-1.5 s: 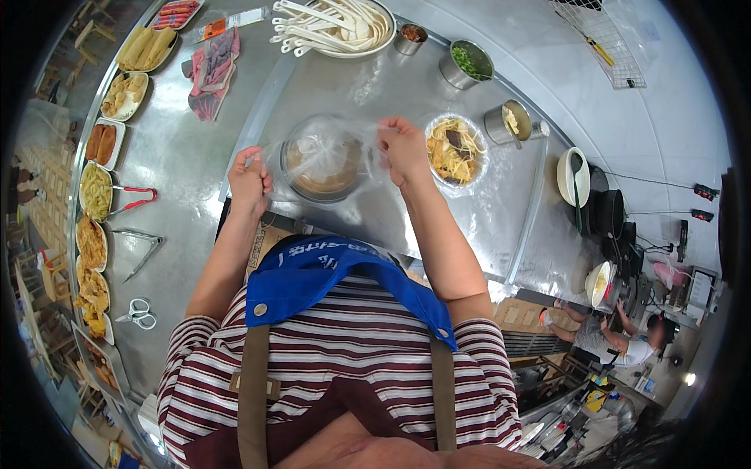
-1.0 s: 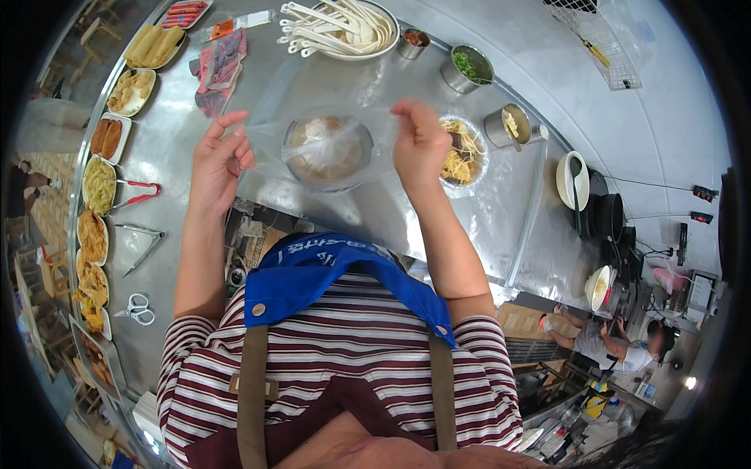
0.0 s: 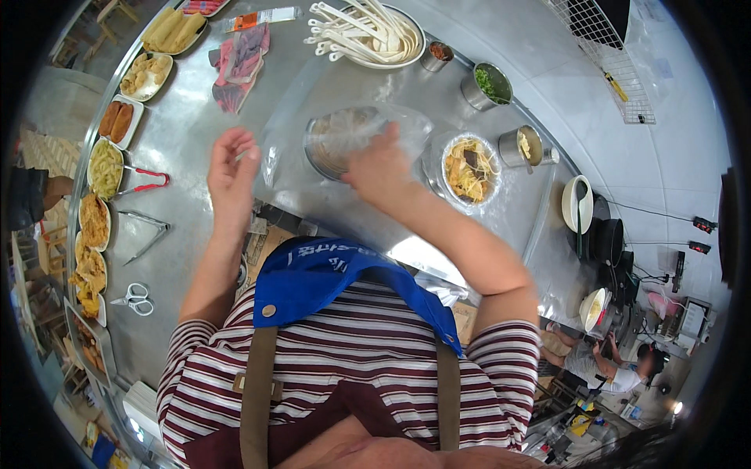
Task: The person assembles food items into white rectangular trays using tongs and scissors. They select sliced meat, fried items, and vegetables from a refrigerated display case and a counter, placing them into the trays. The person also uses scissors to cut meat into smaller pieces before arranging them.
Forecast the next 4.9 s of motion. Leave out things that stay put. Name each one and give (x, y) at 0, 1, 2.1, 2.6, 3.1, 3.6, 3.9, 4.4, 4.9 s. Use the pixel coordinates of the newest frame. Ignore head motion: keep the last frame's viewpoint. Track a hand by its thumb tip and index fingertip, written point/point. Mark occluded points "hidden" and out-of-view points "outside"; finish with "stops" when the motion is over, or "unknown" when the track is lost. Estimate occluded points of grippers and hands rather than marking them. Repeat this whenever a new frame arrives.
clear plastic bag with food bowl: (341, 143) (357, 138) (366, 134) stops
plain metal tongs: (148, 232) (148, 232) (148, 232) (148, 232) (148, 232) (148, 232) (145, 222) (134, 222) (139, 289)
white rectangular tray: hidden hidden hidden hidden (152, 431) (152, 431) (144, 429) (196, 447) (260, 460)
left hand: (262, 152)/(241, 124) (324, 166)/(319, 163) (336, 106)/(339, 77) (333, 86)/(331, 61) (182, 306)/(184, 304) (176, 432)/(183, 442) (169, 443)/(173, 444) (229, 440)/(223, 438) (277, 451)/(271, 445)
right hand: (352, 175)/(364, 165) (328, 179)/(323, 165) (443, 138)/(447, 140) (443, 160)/(442, 156) (265, 257)/(255, 256) (166, 250)/(145, 231) (164, 231)/(148, 208) (152, 227)/(149, 216) (165, 298)/(149, 286)

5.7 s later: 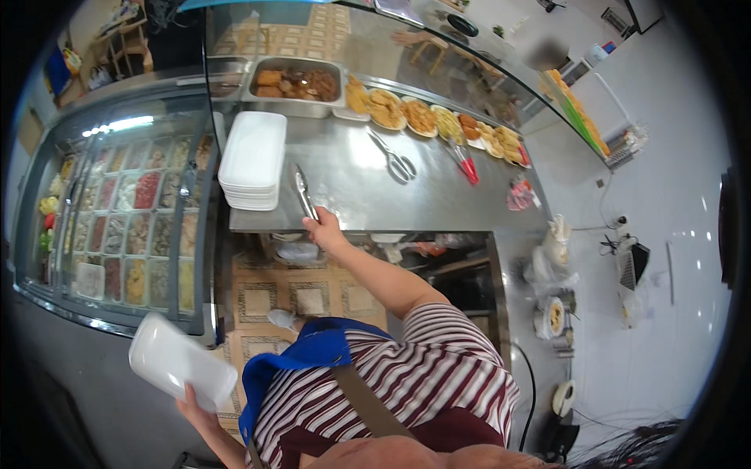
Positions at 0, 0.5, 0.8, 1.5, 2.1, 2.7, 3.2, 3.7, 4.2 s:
plain metal tongs: (305, 195) (447, 154) (430, 130) (426, 126) (449, 133) (439, 123) (450, 103) (446, 137) (440, 133)
white rectangular tray: (182, 361) (380, 209) (422, 181) (417, 168) (413, 167) (415, 170) (420, 157) (424, 145) (415, 150)
golden fried cutlet: (420, 116) (420, 116) (420, 116) (420, 116) (420, 116) (420, 116) (426, 112) (428, 130) (409, 148)
left hand: (188, 382)/(183, 372) (365, 217)/(362, 204) (412, 187)/(407, 179) (410, 171)/(406, 165) (407, 168)/(403, 162) (409, 170)/(405, 165) (416, 155)/(412, 150) (425, 150)/(418, 135) (415, 157)/(409, 139)
right hand: (311, 216)/(314, 214) (443, 169)/(451, 169) (426, 142)/(429, 142) (425, 137)/(427, 140) (455, 140)/(455, 138) (452, 128)/(452, 127) (466, 111)/(463, 112) (464, 140)/(462, 141) (455, 145)/(453, 144)

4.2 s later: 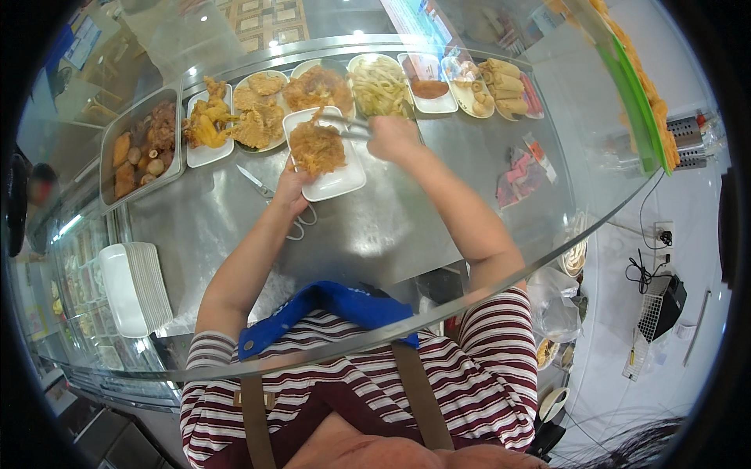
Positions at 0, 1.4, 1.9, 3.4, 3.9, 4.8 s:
plain metal tongs: (346, 127) (247, 235) (333, 196) (358, 172) (301, 247) (108, 281)
white rectangular tray: (324, 154) (229, 260) (195, 261) stops
white rectangular tray: (123, 291) (123, 291) (123, 291) (128, 276) (148, 387) (139, 425)
golden fried cutlet: (317, 149) (224, 253) (190, 255) (186, 261) stops
sliding glass display door: (101, 313) (101, 313) (101, 313) (101, 313) (101, 313) (110, 329)
left hand: (317, 178)/(308, 142) (231, 287)/(219, 257) (182, 293)/(174, 279) (112, 305)/(107, 304) (156, 412)/(150, 396) (140, 431)/(144, 426)
right hand: (377, 141)/(377, 137) (278, 244)/(270, 218) (331, 229)/(353, 211) (349, 199)/(369, 179) (301, 283)/(311, 261) (119, 298)/(124, 296)

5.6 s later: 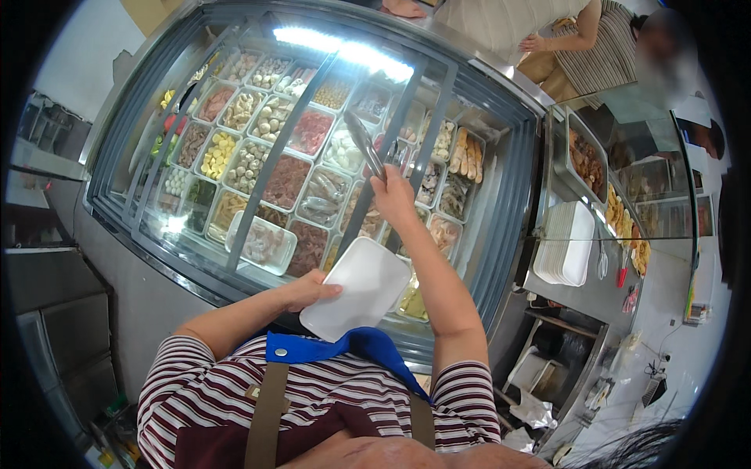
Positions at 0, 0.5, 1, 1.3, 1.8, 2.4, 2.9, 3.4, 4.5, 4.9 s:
plain metal tongs: (366, 145) (279, 121) (356, 143) (396, 173) (395, 174) (406, 174) (406, 181) (404, 169) (405, 175) (398, 183)
white rectangular tray: (356, 290) (339, 293) (372, 260) (381, 250) (371, 232) (368, 214) (369, 216) (384, 182) (361, 204) (374, 198)
sliding glass display door: (293, 158) (237, 151) (217, 154) stops
portion of sliced red meat: (387, 160) (387, 160) (387, 160) (387, 160) (387, 160) (387, 160) (391, 162) (385, 159) (358, 182) (370, 176)
left hand: (341, 292)/(348, 291) (324, 295)/(330, 297) (362, 263)/(365, 261) (372, 253)/(374, 250) (363, 235)/(364, 233) (361, 216)/(362, 209) (362, 218)/(363, 212) (377, 183)/(377, 176) (354, 206)/(353, 200) (367, 199)/(367, 193)
right hand: (374, 179)/(382, 171) (291, 152)/(304, 144) (361, 173)/(370, 160) (407, 190)/(419, 178) (400, 194)/(411, 183) (411, 192)/(418, 185) (409, 200)/(417, 193) (413, 196)/(421, 182) (415, 192)/(421, 186) (412, 204)/(416, 197)

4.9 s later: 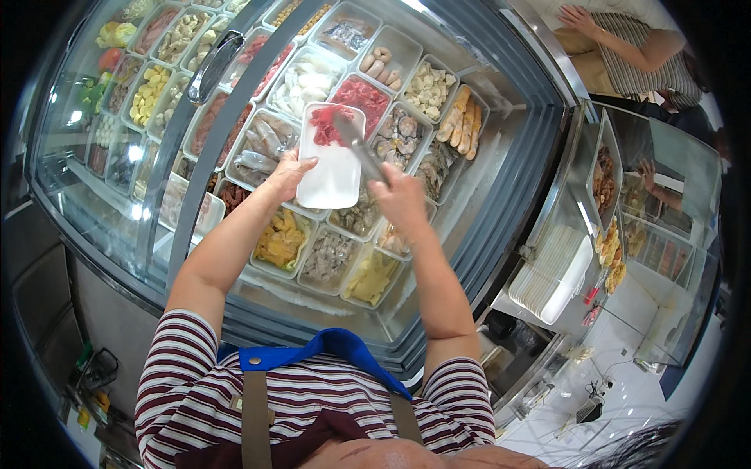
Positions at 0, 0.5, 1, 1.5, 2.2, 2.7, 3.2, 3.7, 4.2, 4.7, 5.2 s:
plain metal tongs: (360, 148) (334, 167) (376, 204) (372, 149) (371, 171) (358, 251) (348, 311) (352, 306) (348, 321) (477, 348) (547, 340)
white rectangular tray: (330, 155) (324, 163) (299, 187) (281, 228) (321, 178) (273, 232) (168, 266) (157, 261) (184, 278) (426, 369) (528, 327)
portion of sliced red meat: (330, 125) (325, 132) (300, 156) (282, 199) (322, 151) (268, 202) (148, 241) (138, 237) (167, 248) (446, 350) (544, 313)
left hand: (318, 159)/(320, 149) (312, 169)/(314, 158) (284, 198)/(288, 179) (270, 243)/(272, 212) (309, 187)/(310, 163) (245, 254)/(259, 217) (138, 295)/(157, 260) (111, 276)/(135, 245) (128, 283)/(169, 248) (439, 378)/(455, 353) (547, 315)/(543, 315)
right hand: (374, 181)/(383, 170) (349, 190)/(364, 168) (370, 227)/(382, 214) (376, 167)/(387, 158) (372, 205)/(385, 189) (356, 284)/(373, 262) (350, 328)/(367, 316) (350, 329)/(372, 316) (344, 330)/(363, 319) (452, 361)/(461, 351) (530, 345)/(537, 344)

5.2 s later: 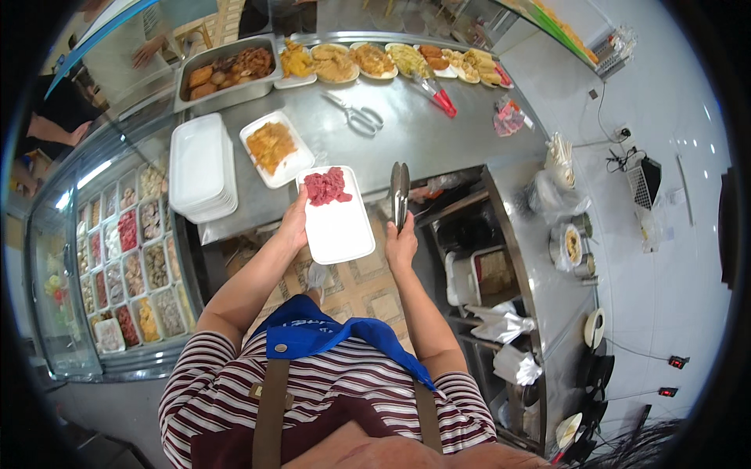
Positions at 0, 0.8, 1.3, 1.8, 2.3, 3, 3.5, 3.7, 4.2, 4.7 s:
plain metal tongs: (399, 196) (414, 115) (426, 121) stops
white rectangular tray: (334, 215) (336, 151) stops
portion of sliced red meat: (326, 186) (332, 131) (328, 131) stops
white-handled scissors: (356, 115) (356, 115) (344, 108) (477, 135) (474, 143) (465, 95) (350, 86) (315, 71) (348, 96) (351, 118)
red-handled tongs: (438, 95) (438, 95) (438, 95) (438, 95) (446, 96) (463, 89) (342, 72) (304, 73) hidden hidden
left hand: (303, 185)/(327, 188) (325, 131)/(311, 119) (364, 97)/(357, 90) (446, 99)/(426, 81) (452, 105)/(451, 90) (459, 96)/(467, 89) (345, 101)/(339, 76) (325, 96)/(302, 81) (225, 50)/(216, 58) (228, 68)/(219, 64)
right hand: (390, 224)/(409, 212) (417, 133)/(432, 117) (353, 121)/(345, 113) (468, 150)/(471, 140) (465, 154)/(472, 144) (466, 96)/(453, 95) (337, 85)/(330, 84) (315, 75)/(307, 74) (334, 106)/(337, 111) (338, 131)/(342, 132)

